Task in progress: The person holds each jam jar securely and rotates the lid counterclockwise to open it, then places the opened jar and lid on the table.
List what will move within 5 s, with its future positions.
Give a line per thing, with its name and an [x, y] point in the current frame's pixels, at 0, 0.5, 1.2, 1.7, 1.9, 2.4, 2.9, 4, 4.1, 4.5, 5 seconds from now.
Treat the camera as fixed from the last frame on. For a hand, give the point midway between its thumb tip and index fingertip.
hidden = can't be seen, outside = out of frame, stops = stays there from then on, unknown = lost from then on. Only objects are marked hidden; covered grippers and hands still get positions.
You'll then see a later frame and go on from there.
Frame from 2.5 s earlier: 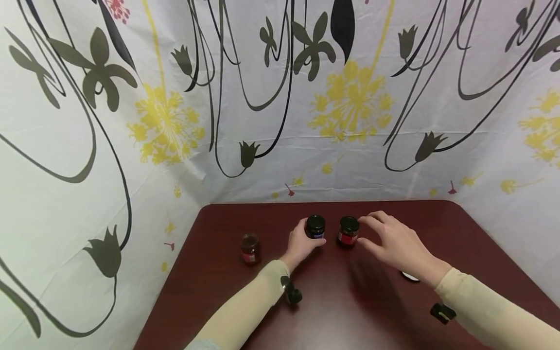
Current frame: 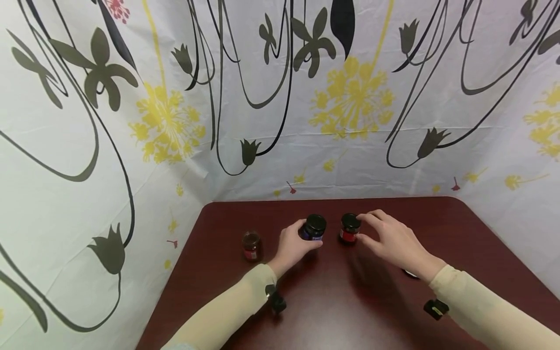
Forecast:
blue-label jam jar: [313, 229] [311, 232] [309, 235] [307, 241] [306, 241] [306, 238] [307, 236] [309, 236] [310, 236] [313, 238] [315, 241]
black jar lid with stained white inside: [316, 223] [316, 224] [314, 227] [313, 232] [312, 232] [313, 229] [315, 227] [318, 228] [319, 228] [322, 231] [323, 235]
left hand: [323, 231] [320, 234] [318, 237] [316, 241] [316, 241] [316, 239] [318, 237] [322, 238] [322, 239] [324, 241] [326, 244]
right hand: [362, 228] [362, 228] [358, 230] [352, 230] [349, 228] [344, 225] [334, 221] [323, 221] [323, 221] [324, 222] [326, 225]

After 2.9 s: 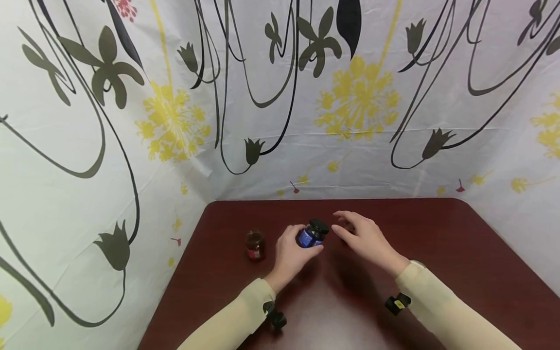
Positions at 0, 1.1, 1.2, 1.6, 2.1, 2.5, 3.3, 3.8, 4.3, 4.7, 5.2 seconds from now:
blue-label jam jar: [311, 235] [313, 236] [314, 235] [316, 238] [319, 241] [321, 246] [321, 244] [322, 244] [321, 247] stops
black jar lid with stained white inside: [318, 227] [322, 228] [322, 228] [325, 231] [327, 235] [328, 239] [328, 237] [329, 237] [328, 240] stops
left hand: [321, 236] [325, 238] [325, 239] [327, 241] [330, 244] [332, 252] [334, 251] [335, 252] [334, 252] stops
right hand: [338, 221] [326, 221] [326, 221] [328, 222] [329, 225] [328, 230] [328, 228] [328, 228] stops

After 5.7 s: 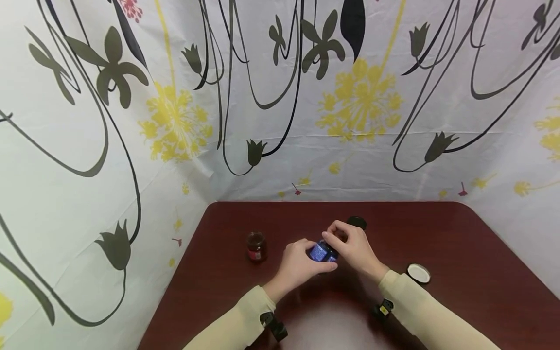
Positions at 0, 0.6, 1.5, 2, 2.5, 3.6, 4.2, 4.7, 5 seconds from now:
blue-label jam jar: [322, 253] [320, 252] [317, 254] [316, 253] [315, 254] [316, 260] stops
left hand: [335, 259] [332, 257] [329, 257] [330, 258] [328, 258] [329, 264] [328, 266] stops
right hand: [331, 237] [329, 237] [327, 238] [326, 239] [325, 240] [327, 245] stops

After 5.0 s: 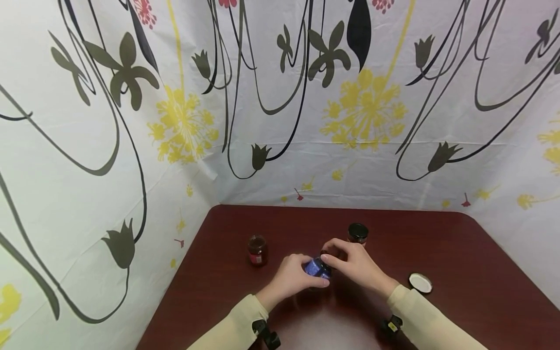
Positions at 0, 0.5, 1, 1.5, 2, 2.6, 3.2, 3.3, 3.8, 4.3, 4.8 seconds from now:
blue-label jam jar: [318, 268] [318, 270] [317, 273] [316, 273] [313, 270] [308, 262] [300, 256] [298, 255] [295, 253] [292, 251] [291, 249]
black jar lid with stained white inside: [326, 260] [328, 260] [329, 259] [334, 258] [339, 259] [346, 261] [356, 264] [359, 265] [367, 266] [375, 267] [384, 272]
left hand: [328, 275] [328, 276] [327, 279] [325, 277] [321, 274] [317, 267] [308, 258] [307, 257] [304, 257] [302, 254] [300, 251]
right hand: [328, 254] [329, 256] [332, 257] [337, 257] [341, 258] [347, 261] [357, 266] [359, 266] [367, 268] [376, 270] [387, 274]

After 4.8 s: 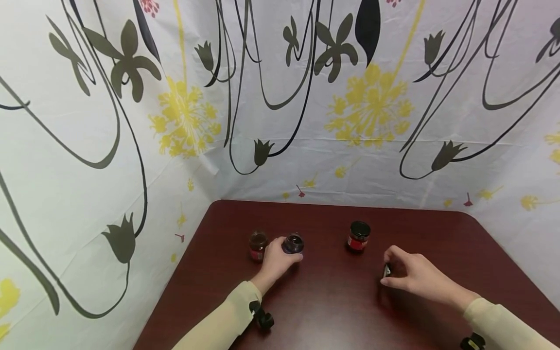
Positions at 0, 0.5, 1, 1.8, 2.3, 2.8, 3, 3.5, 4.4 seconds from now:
blue-label jam jar: [292, 246] [291, 244] [291, 243] [290, 240] [291, 239] [292, 234] stops
black jar lid with stained white inside: [387, 271] [396, 279] [411, 282] [428, 282] [440, 285] [450, 290] [452, 290] stops
left hand: [302, 249] [301, 246] [300, 245] [300, 242] [300, 239] [302, 236] stops
right hand: [389, 272] [401, 279] [418, 283] [439, 288] [450, 291] [460, 299] [463, 300] [464, 300] [453, 294]

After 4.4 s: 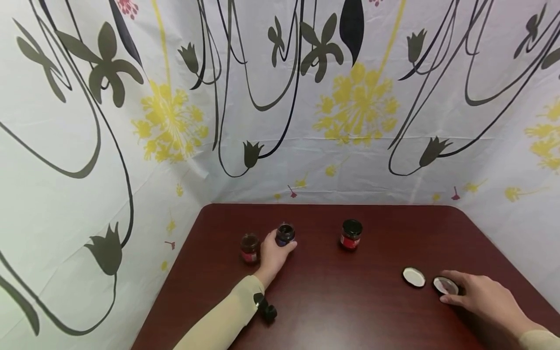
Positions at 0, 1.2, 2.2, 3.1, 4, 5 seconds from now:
left hand: [294, 236] [292, 230] [294, 222] [296, 218] [314, 222] [329, 227]
right hand: [445, 287] [445, 287] [452, 262] [442, 248] [425, 238] [417, 234]

